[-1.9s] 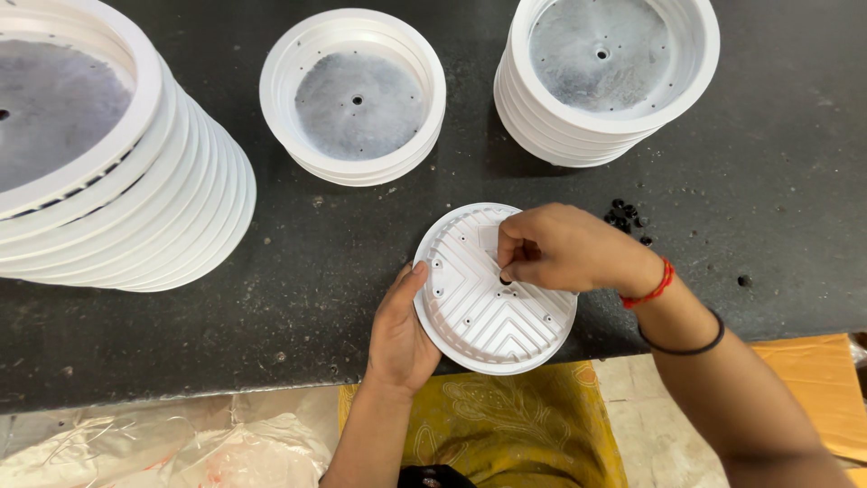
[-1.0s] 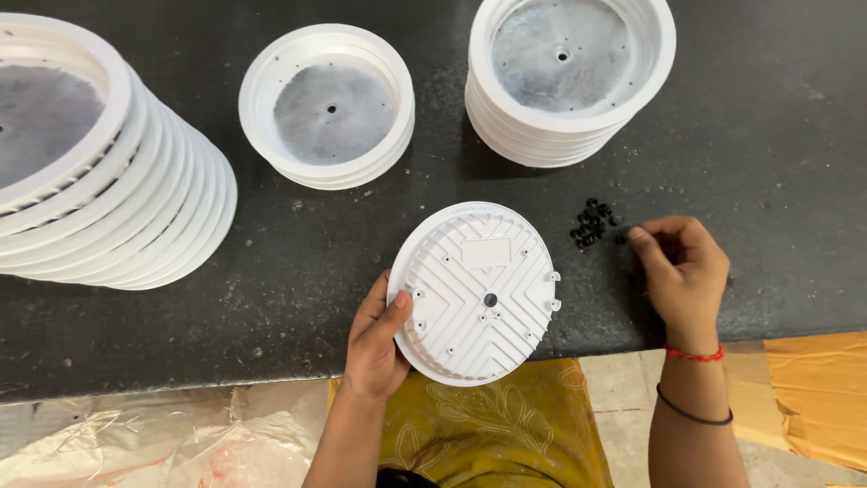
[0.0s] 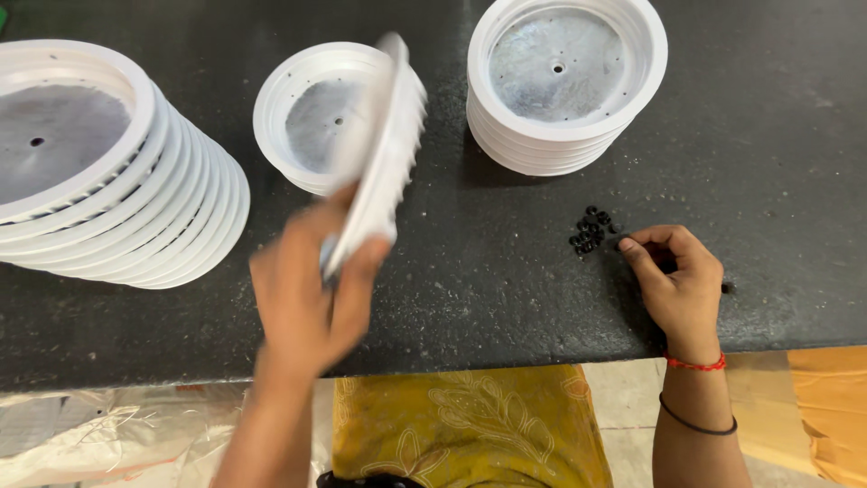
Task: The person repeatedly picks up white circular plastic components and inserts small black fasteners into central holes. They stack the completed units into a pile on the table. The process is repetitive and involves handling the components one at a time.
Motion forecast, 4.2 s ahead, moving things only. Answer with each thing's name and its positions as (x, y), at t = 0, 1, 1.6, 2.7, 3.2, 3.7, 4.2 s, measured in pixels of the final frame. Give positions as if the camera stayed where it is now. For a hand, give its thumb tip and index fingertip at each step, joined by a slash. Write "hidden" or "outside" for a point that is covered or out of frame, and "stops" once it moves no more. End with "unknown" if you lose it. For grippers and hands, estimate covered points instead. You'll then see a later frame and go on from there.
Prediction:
white round plastic housing: (375, 156) (327, 94) (328, 106) stops
white round plastic housing: (566, 58) (566, 58) (566, 58) (522, 148) (469, 280) stops
small black ring fastener: (440, 240) (332, 101) (335, 114) stops
small black ring fastener: hidden hidden hidden hidden (613, 243) (474, 271) (473, 272)
left hand: (371, 242)/(347, 222) (365, 156)/(365, 137) (420, 190)/(404, 139) (427, 165)/(445, 157) (398, 257)/(425, 241) stops
right hand: (628, 242)/(637, 240) (626, 240)/(635, 238) (624, 242)/(635, 223) (618, 243)/(631, 237) (617, 244)/(623, 238) (489, 273)/(485, 264) (483, 269)/(482, 265)

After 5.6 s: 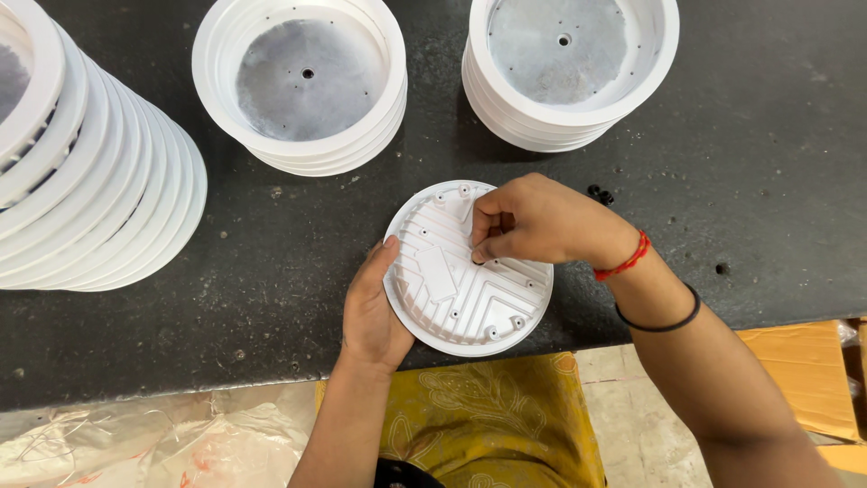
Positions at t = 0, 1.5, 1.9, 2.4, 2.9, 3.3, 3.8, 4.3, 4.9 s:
white round plastic housing: (469, 268) (464, 268) (465, 256) (468, 231) outside (293, 34) (300, 37) (296, 50) (296, 50)
small black ring fastener: (478, 260) (474, 260) (475, 255) (497, 249) (299, 18) (299, 47) (305, 49) (304, 60) (304, 60)
left hand: (389, 241)/(424, 225) (389, 240)/(429, 220) (396, 245)/(422, 219) (436, 313)/(436, 239) (349, 89)/(356, 43) (333, 111)/(350, 74) (341, 119)/(355, 70) (416, 142)/(405, 69) (577, 114)/(587, 89)
right hand: (482, 258)/(486, 248) (529, 290)/(530, 282) (635, 221)/(649, 216) (637, 222)/(651, 215) (642, 219)/(653, 215) (643, 218)/(655, 214) (643, 216)/(653, 214) (639, 217)/(652, 213) (655, 210)/(656, 202)

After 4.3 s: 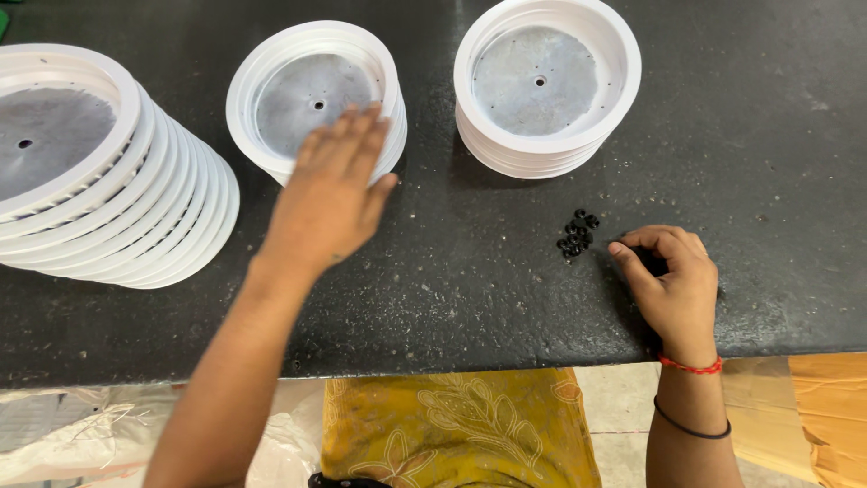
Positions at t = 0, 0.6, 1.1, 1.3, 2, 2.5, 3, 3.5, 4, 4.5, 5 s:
white round plastic housing: (547, 73) (541, 74) (436, 150) (417, 275) (473, 303) (452, 311) (444, 312) stops
small black ring fastener: hidden hidden hidden hidden hidden hidden (464, 296) (443, 305) stops
left hand: (397, 177)/(388, 118) (543, 154)/(551, 132) (378, 193)/(389, 177) (324, 243)/(360, 234) (402, 268)/(425, 259) (387, 275)/(410, 264) (382, 274)/(410, 263) (382, 272)/(409, 262) (378, 270)/(411, 261) stops
right hand: (617, 248)/(629, 245) (633, 242)/(634, 234) (603, 250)/(630, 256) (600, 255)/(631, 256) unknown

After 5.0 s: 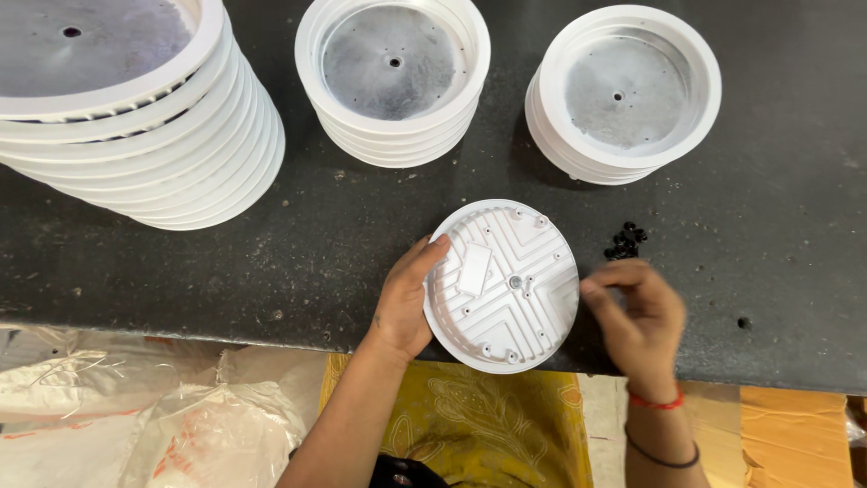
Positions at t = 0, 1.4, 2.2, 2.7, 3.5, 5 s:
white round plastic housing: (501, 286) (418, 21) stops
white round plastic housing: (630, 87) (630, 87) (630, 84) (710, 60) (505, 286) (503, 288)
small black ring fastener: (515, 282) (416, 33) stops
small black ring fastener: hidden hidden hidden (619, 248) (663, 253) (514, 282)
left hand: (439, 242)/(465, 235) (424, 106)/(435, 72) (613, 166)/(623, 147) (660, 115)/(656, 93) (442, 246)/(466, 236) (437, 247)/(471, 238)
right hand: (591, 286)/(600, 283) (645, 263)/(654, 264) (637, 260)/(652, 238) (631, 258)/(642, 246) (667, 255)/(665, 244) (522, 280)/(528, 269)

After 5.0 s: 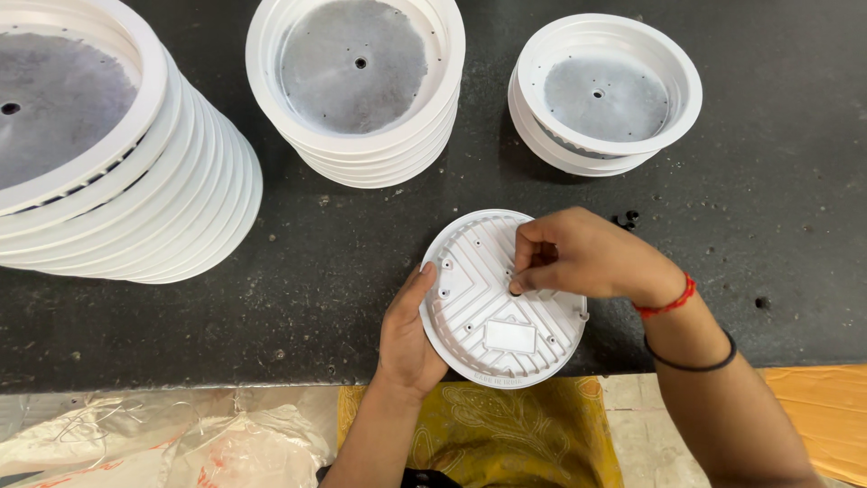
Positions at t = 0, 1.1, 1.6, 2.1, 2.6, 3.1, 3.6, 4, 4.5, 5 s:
white round plastic housing: (503, 298) (517, 293) (410, 16) (346, 21) (348, 46) stops
white round plastic housing: (610, 84) (610, 84) (610, 84) (610, 84) (610, 84) (639, 79) (518, 288) (517, 290) (519, 296) (519, 298)
small black ring fastener: (515, 290) (534, 303) (399, 28) (352, 35) (357, 53) stops
small black ring fastener: hidden hidden hidden hidden hidden (639, 242) (657, 247) (591, 273) (536, 299) (532, 290)
left hand: (426, 268)/(462, 252) (449, 296)/(473, 263) (463, 142)/(462, 90) (410, 99)/(418, 62) (587, 168)/(598, 124) (640, 140)/(644, 119) (445, 248)/(473, 238) (447, 255)/(472, 244) stops
right hand: (519, 292)/(524, 279) (693, 251)/(698, 254) (667, 248)/(671, 251) (680, 243)/(684, 247) (669, 245)/(676, 234) (643, 250)/(653, 238) (663, 254)/(671, 247) (603, 280)/(601, 270) (545, 295)/(540, 287) (542, 290)/(541, 280)

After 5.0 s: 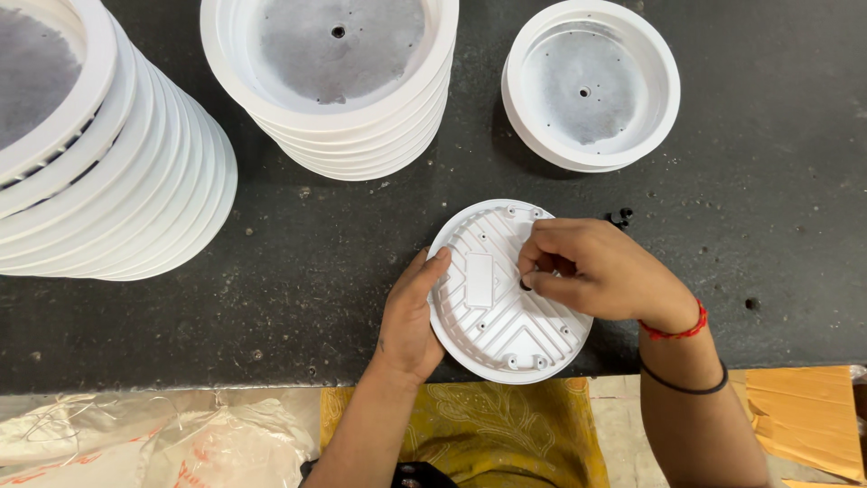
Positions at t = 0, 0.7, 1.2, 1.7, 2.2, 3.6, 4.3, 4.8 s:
small black ring fastener: (524, 283) (526, 283) (526, 285) (525, 288) (518, 293) (522, 290) (517, 290) (524, 309)
left hand: (441, 254)/(467, 241) (443, 252)/(469, 237) (441, 251)/(471, 240) (440, 255)/(472, 243) (428, 256)/(467, 243) (449, 263)/(462, 240) (438, 259)/(461, 240) (425, 275)/(453, 254)
right hand: (535, 283)/(534, 273) (533, 284)/(535, 272) (536, 279)/(533, 272) (531, 285)/(534, 277) (529, 296)/(524, 286) (540, 316)/(532, 294) (533, 318)/(532, 307) (618, 288)/(609, 286)

